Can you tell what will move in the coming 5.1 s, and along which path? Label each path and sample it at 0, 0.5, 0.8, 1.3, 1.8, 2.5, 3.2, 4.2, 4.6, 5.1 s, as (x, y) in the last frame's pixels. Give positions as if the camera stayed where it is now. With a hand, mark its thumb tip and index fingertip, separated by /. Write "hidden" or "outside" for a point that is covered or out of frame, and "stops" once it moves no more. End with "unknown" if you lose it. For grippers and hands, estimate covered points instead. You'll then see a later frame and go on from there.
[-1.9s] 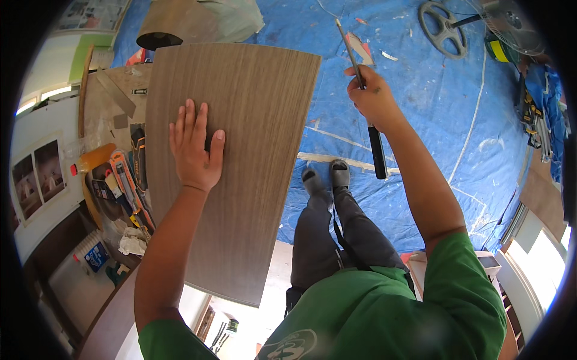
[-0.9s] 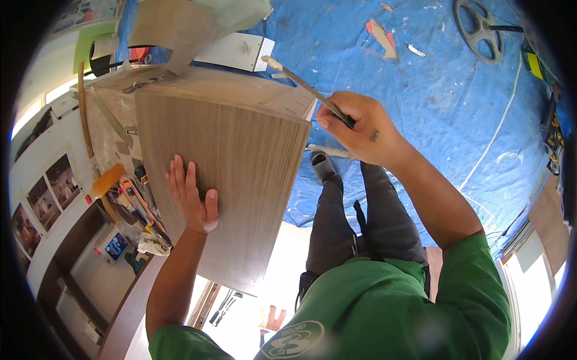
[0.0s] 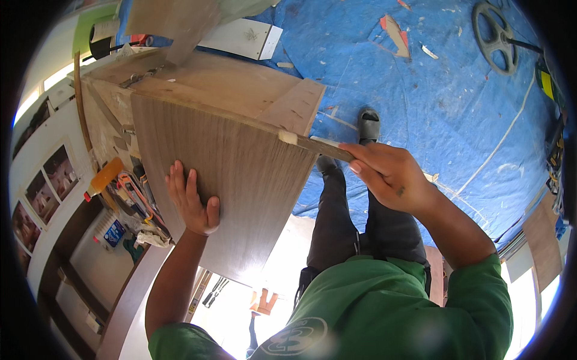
metal file with black handle: (343, 155) (347, 155) (327, 115) (345, 134) (345, 135) (343, 143) (327, 145) (347, 142) (404, 111) (458, 187)
right hand: (354, 166)/(344, 146) (357, 171)/(349, 151) (329, 143)/(324, 118) (328, 156)/(325, 147) (326, 156)/(323, 147) (331, 156)/(331, 149) (340, 151)/(355, 162) (345, 146)/(336, 141) (391, 122)/(393, 124) (448, 178)/(446, 171)

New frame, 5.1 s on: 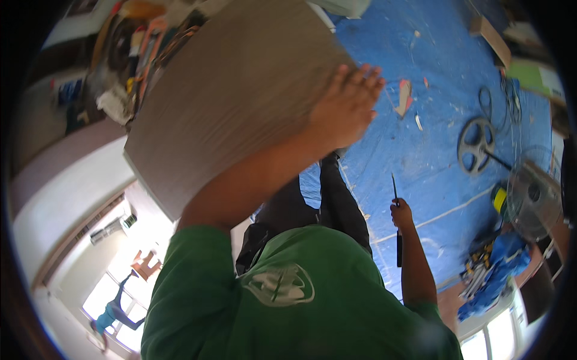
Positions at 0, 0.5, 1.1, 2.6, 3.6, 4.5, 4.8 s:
metal file with black handle: (398, 217) (424, 199) (404, 207) (376, 233) (390, 236) outside outside
left hand: (374, 112)/(381, 81) (298, 142)/(284, 113) (210, 193)/(194, 174) (199, 203)/(180, 187) (218, 122)/(195, 98) (183, 103)/(166, 99) unknown
right hand: (392, 206)/(393, 201) (418, 192)/(417, 192) (398, 202)/(398, 200) (374, 229)/(377, 228) (389, 235)/(388, 233) outside outside

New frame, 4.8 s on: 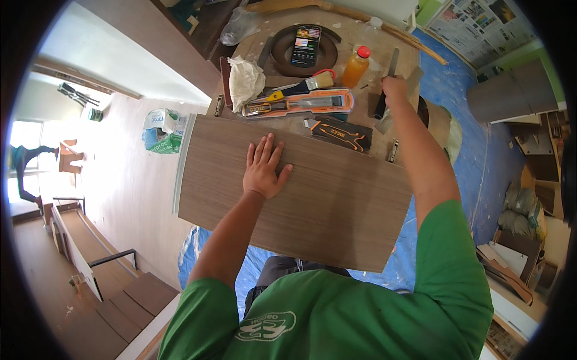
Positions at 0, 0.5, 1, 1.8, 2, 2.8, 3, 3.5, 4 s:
right hand: (384, 78)/(385, 78) (382, 75)/(385, 76) (378, 79)/(384, 79) (332, 229)/(333, 241) (322, 245)/(327, 253) (322, 263)/(325, 265) (334, 276)/(337, 279) (362, 279)/(371, 264) (376, 271)/(378, 266)

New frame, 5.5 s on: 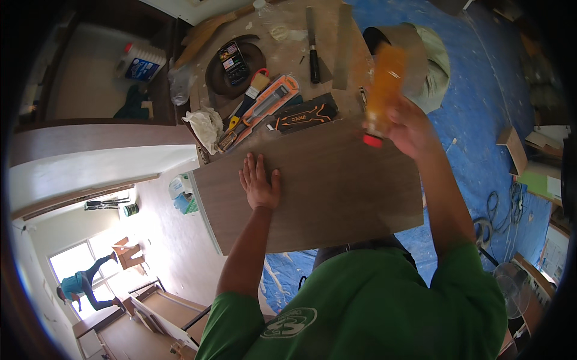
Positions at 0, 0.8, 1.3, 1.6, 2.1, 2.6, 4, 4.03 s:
red-capped bottle of amber liquid: (384, 93) (466, 222) (447, 218) (444, 217) (447, 213) (446, 213) (434, 214) (433, 214)
left hand: (275, 172)/(259, 155) (264, 164)/(247, 148) (260, 162)/(242, 147) unknown
right hand: (393, 109)/(374, 81) (449, 227)/(458, 210) (448, 215)/(440, 209) (442, 214)/(436, 208) (442, 211)/(437, 206) (440, 211)/(437, 205) (434, 210)/(427, 206) (434, 209)/(427, 205)

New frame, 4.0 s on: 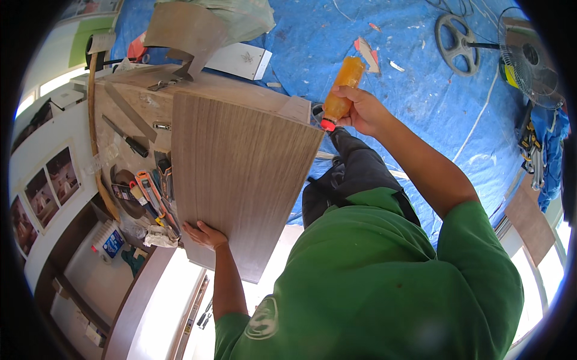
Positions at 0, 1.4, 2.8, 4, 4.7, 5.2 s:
red-capped bottle of amber liquid: (343, 91) (351, 97) (189, 34) (164, 71) (157, 204) (151, 277)
crumpled white rag: (160, 237) (160, 237) (160, 237) (160, 237) (159, 253) (186, 281)
left hand: (198, 221)/(184, 222) (198, 218)/(184, 220) (207, 213)/(190, 215) (192, 217)/(180, 223) (162, 263)/(158, 255) (187, 286)/(178, 271)
right hand: (336, 89)/(330, 90) (353, 79)/(344, 89) (182, 13)/(182, 35) (157, 48)/(157, 70) (142, 200)/(147, 202) (139, 282)/(145, 272)

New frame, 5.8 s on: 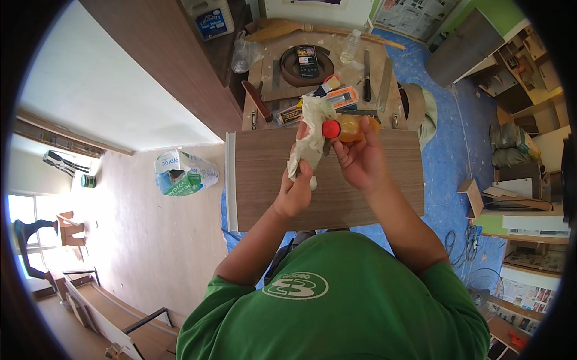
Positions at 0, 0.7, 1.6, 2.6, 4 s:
red-capped bottle of amber liquid: (352, 128) (357, 146) (363, 147) (358, 148) (378, 140)
crumpled white rag: (309, 137) (331, 146) (320, 165) (339, 152) (314, 138)
left hand: (300, 159)/(304, 135) (331, 166)/(333, 143) (312, 137)/(316, 138) (341, 172)/(341, 155) (285, 135)/(292, 123)
right hand: (368, 117)/(343, 118) (360, 136)/(338, 136) (376, 135)/(357, 139) (363, 142)/(344, 144) (396, 133)/(373, 133)

